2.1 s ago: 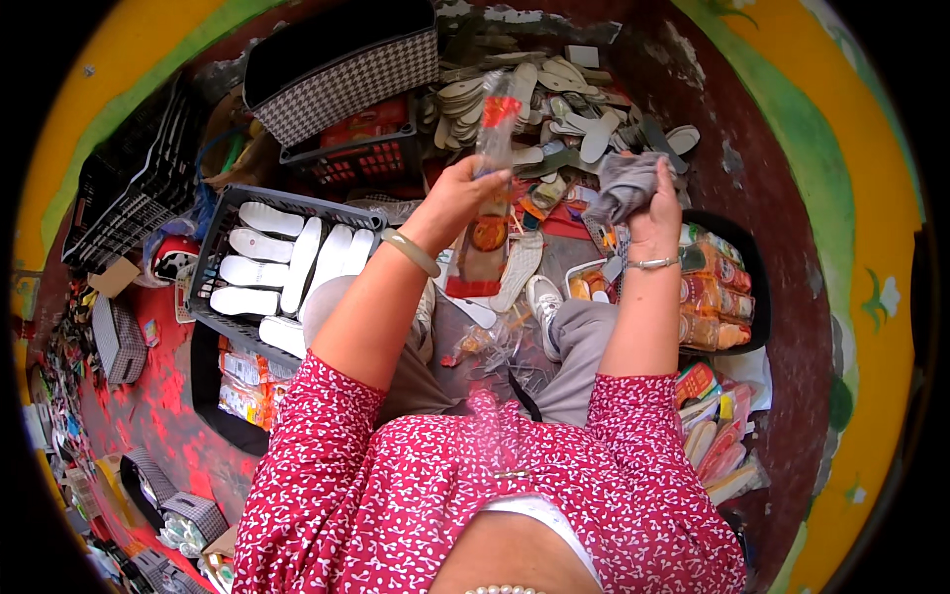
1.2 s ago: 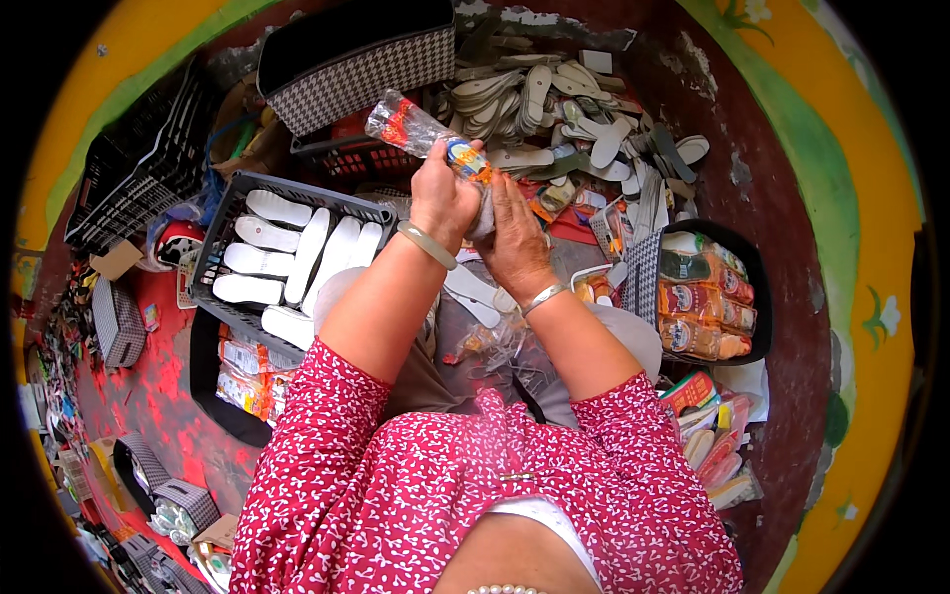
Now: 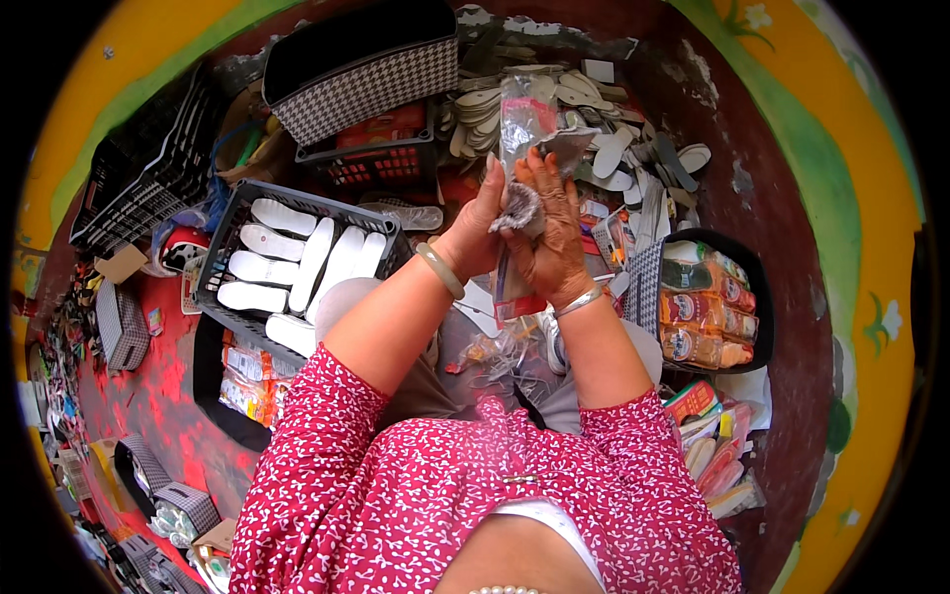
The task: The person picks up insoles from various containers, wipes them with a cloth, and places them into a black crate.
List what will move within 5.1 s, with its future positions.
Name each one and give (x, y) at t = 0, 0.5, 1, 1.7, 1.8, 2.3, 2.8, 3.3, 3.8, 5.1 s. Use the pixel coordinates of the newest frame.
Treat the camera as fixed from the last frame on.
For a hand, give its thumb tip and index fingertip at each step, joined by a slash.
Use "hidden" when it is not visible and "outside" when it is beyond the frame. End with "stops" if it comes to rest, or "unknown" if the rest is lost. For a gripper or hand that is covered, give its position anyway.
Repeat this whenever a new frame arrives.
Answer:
insoles in clear plastic packet with red label: (524, 193) (525, 190) (529, 240) (524, 240) (524, 247) (509, 274) (521, 278) (514, 264) (521, 264) (556, 222)
grey cloth: (520, 208) (555, 192) (539, 213) (583, 209) (591, 213) (538, 206) (584, 202) (554, 199) (575, 212) (695, 218)
left hand: (491, 160)/(550, 175) (523, 177)/(553, 167) (531, 208)/(557, 202) (563, 240)/(581, 227) (558, 228)/(583, 219) (548, 234)/(569, 207) (526, 247)/(566, 183) (512, 223)/(546, 153) (542, 237)/(561, 177) (529, 256)/(553, 230)
right hand: (497, 229)/(523, 164) (534, 209)/(559, 157) (520, 222)/(541, 161) (598, 177)/(581, 173) (621, 172)/(591, 168) (540, 207)/(561, 160) (598, 170)/(568, 168) (568, 208)/(579, 153) (588, 173)/(595, 183) (728, 200)/(712, 193)

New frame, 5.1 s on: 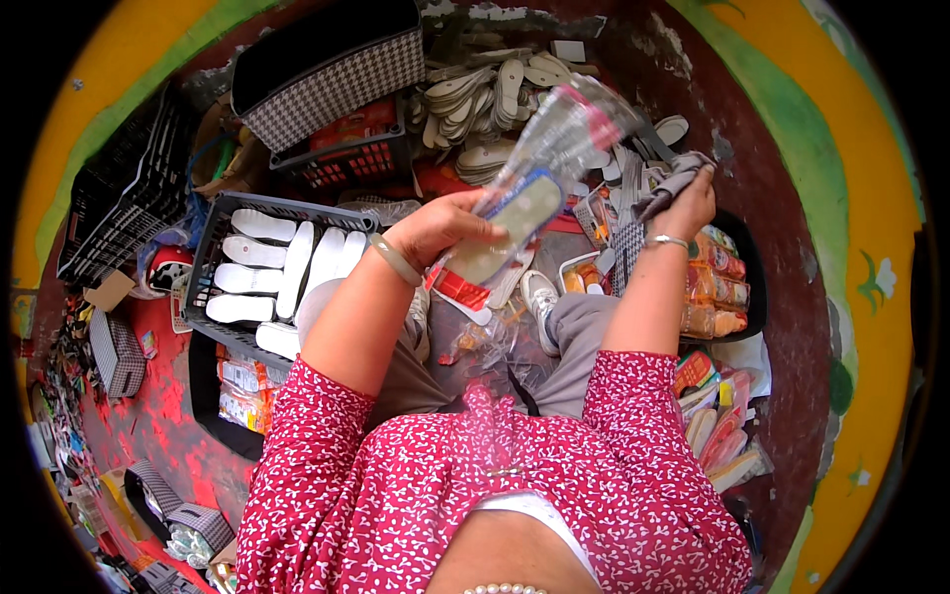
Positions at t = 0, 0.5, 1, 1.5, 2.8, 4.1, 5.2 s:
insoles in clear plastic packet with red label: (524, 200) (492, 175) (453, 138) (504, 182) (512, 186) (478, 176) (700, 242)
grey cloth: (671, 184) (484, 180) (437, 213) (546, 192) (565, 217) (566, 237) (676, 282)
left hand: (499, 237)/(523, 209) (467, 152)/(498, 150) (425, 140)/(472, 132) (487, 165)/(519, 160) (510, 191)/(514, 183) (480, 158)/(487, 149) (501, 171)/(518, 167)
right hand: (704, 162)/(686, 157) (492, 172)/(497, 138) (452, 217)/(442, 180) (559, 152)/(555, 132) (575, 156)/(551, 160) (553, 177)/(539, 159) (703, 245)/(702, 244)

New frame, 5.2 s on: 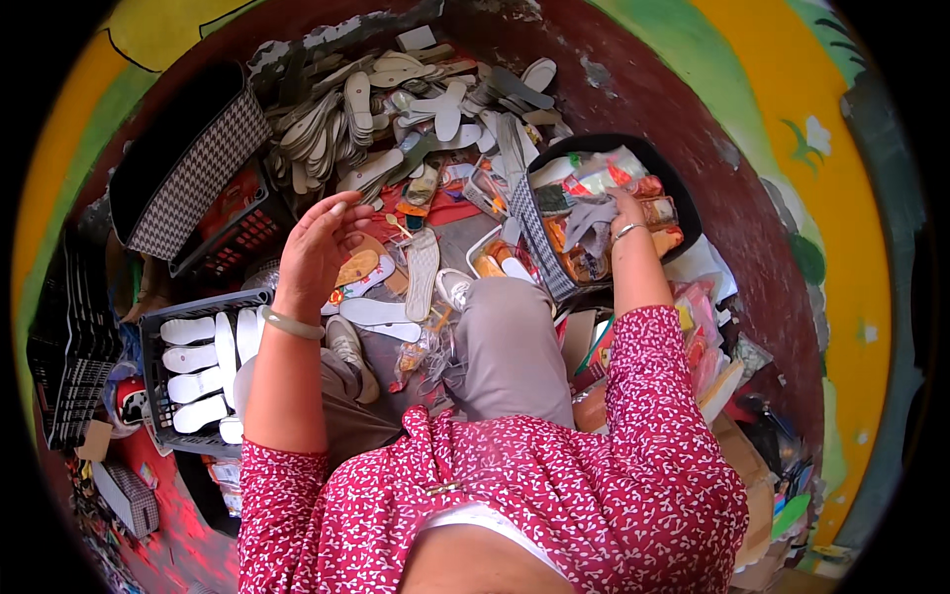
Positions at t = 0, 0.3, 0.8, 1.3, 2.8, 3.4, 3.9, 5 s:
insoles in clear plastic packet with red label: (601, 177) (566, 168) (578, 168) (550, 171) stops
grey cloth: (589, 226) (559, 209) (572, 210) (492, 284) (468, 283) (457, 273) (398, 301) (405, 299)
white insole: (374, 312) (374, 312) (374, 312) (374, 312) (362, 221) (286, 241) (286, 246) (298, 238)
white insole: (393, 330) (393, 330) (393, 330) (393, 330) (392, 255) (414, 186) (347, 191) (334, 231)
left hand: (336, 206)/(356, 192) (348, 211)/(365, 201) (337, 210)/(351, 201) (248, 206)/(268, 195) (376, 226)/(373, 226) (294, 229)/(300, 209) (293, 209)/(326, 194) (322, 204)/(366, 196)
right hand: (604, 179)/(603, 177) (573, 167)/(575, 170) (563, 178)/(574, 173) (443, 231)/(457, 244) (436, 235)/(440, 225) (440, 192)/(431, 192) (378, 221)/(360, 224) (361, 254)/(360, 266)

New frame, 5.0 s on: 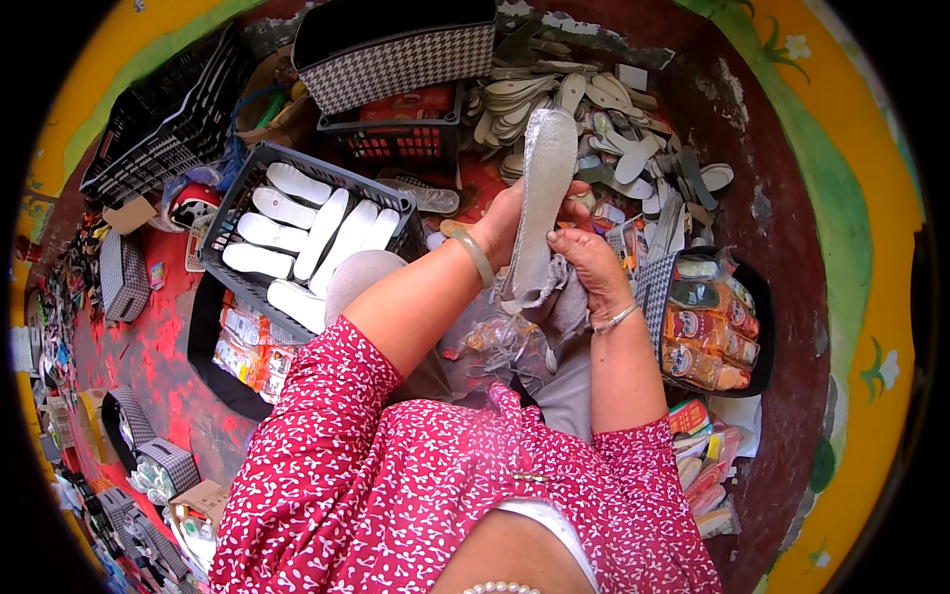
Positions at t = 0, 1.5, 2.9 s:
grey cloth: (561, 294) (596, 287) (574, 217)
white insole: (527, 186) (524, 194) (558, 228)
white insole: (542, 200) (609, 189) (560, 233)
left hand: (548, 172)/(583, 192) (519, 155)/(525, 159) (569, 212)/(576, 193)
right hand: (551, 235)/(540, 242) (613, 234)/(607, 222) (568, 212)/(588, 188)

